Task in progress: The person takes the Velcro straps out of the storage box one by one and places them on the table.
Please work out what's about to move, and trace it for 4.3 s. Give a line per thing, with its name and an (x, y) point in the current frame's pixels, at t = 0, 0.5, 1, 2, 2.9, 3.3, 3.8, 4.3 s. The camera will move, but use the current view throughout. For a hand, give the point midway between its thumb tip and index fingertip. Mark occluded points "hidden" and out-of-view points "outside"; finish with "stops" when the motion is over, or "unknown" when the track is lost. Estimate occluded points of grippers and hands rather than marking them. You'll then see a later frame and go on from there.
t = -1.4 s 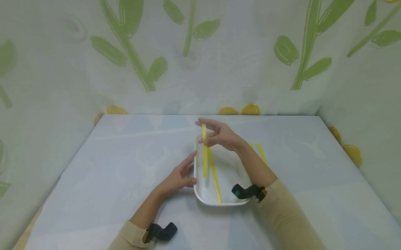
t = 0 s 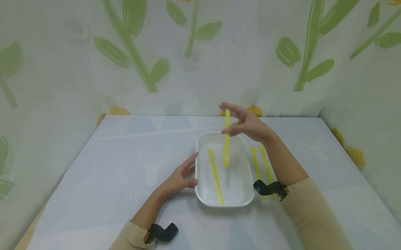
yellow Velcro strap: (227, 138) (241, 139) (257, 143) (281, 166) (280, 172) stops
right hand: (222, 117) (238, 119) (255, 124) (275, 149) (274, 158) stops

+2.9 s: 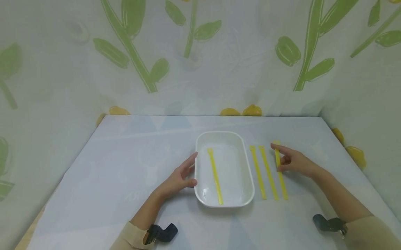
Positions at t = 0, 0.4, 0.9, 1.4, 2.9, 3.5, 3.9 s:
right hand: (274, 158) (275, 159) (275, 161) (274, 160) (241, 138) (220, 138) (211, 143)

